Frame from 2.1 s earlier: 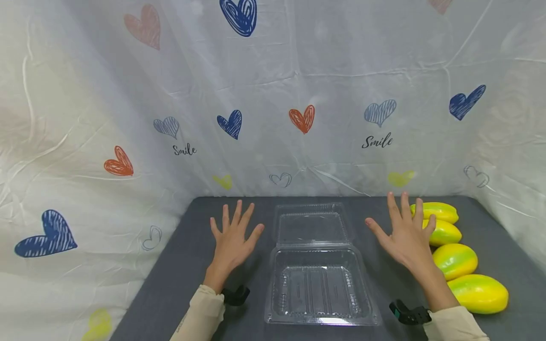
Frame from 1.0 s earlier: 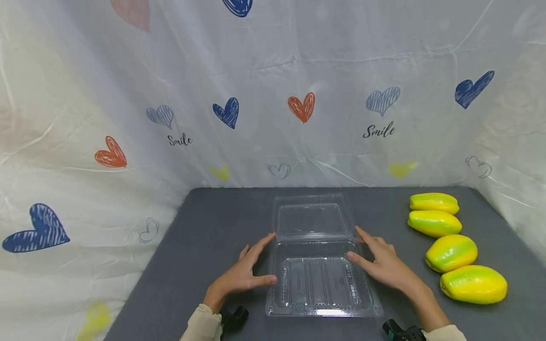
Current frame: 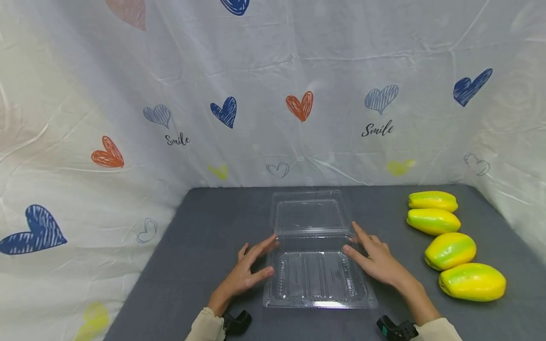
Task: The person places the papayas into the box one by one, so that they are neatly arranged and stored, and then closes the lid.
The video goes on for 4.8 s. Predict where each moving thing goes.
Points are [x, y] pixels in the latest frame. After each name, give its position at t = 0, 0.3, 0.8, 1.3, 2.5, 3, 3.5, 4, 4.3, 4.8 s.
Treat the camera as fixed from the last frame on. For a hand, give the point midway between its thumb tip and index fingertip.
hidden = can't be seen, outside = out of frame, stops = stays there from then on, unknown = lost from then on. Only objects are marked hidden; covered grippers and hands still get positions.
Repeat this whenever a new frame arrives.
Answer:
right hand: [348, 235] [348, 234] [355, 233] [380, 238] [441, 258] [464, 262] [469, 267] [465, 272] [461, 274] [458, 277]

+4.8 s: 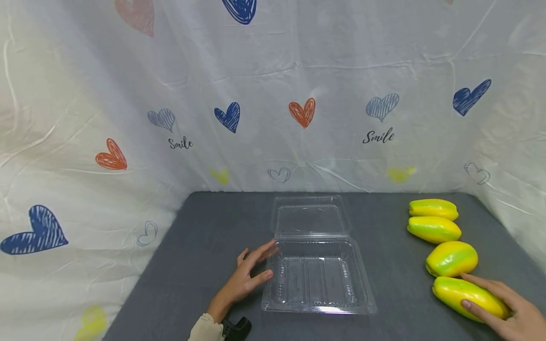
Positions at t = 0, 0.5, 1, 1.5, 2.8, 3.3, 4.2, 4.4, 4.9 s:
yellow-green papaya: [470, 299] [464, 294] [442, 277] [412, 267] [360, 250] [345, 248] [324, 248] [322, 248] [316, 248]
right hand: [459, 284] [453, 280] [433, 268] [405, 258] [356, 243] [341, 243] [321, 244] [318, 245] [312, 245]

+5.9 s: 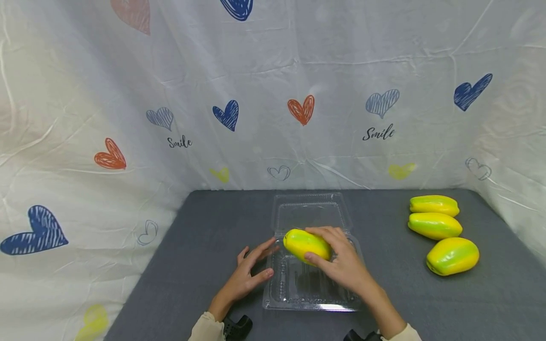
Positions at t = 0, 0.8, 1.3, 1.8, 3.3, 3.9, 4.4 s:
yellow-green papaya: [307, 246] [297, 250] [295, 253] stops
right hand: [304, 244] [292, 248] [290, 250] [284, 253] [287, 253] stops

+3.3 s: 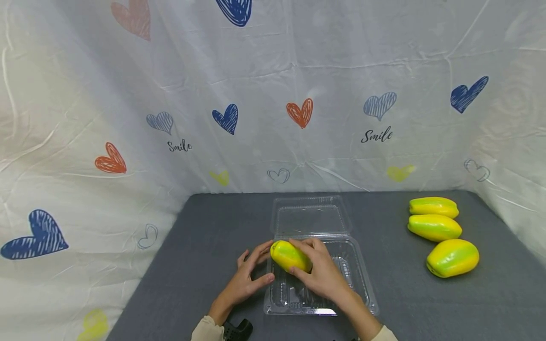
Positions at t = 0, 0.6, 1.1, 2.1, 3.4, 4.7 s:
right hand: [287, 256] [288, 255] [290, 254] [305, 252] [360, 236] [416, 227]

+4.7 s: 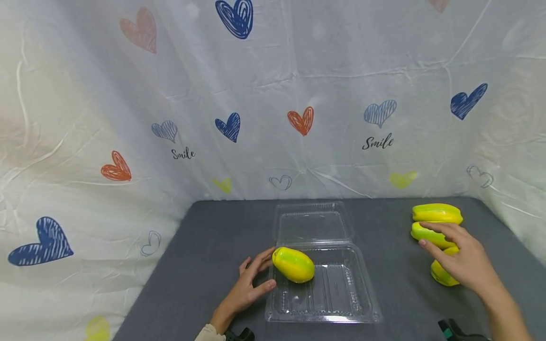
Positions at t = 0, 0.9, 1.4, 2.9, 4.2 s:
right hand: [419, 233] [443, 242] [457, 254] [445, 256] [442, 256]

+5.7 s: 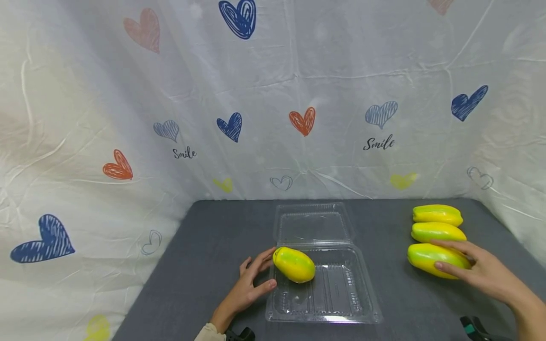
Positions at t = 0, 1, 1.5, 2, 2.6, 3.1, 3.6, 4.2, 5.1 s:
yellow-green papaya: [438, 260] [425, 255] [413, 255] [407, 254] [402, 252] [397, 252] [389, 252] [381, 252] [363, 256]
right hand: [431, 251] [419, 248] [406, 249] [402, 248] [396, 246] [392, 245] [386, 246] [378, 246] [361, 250]

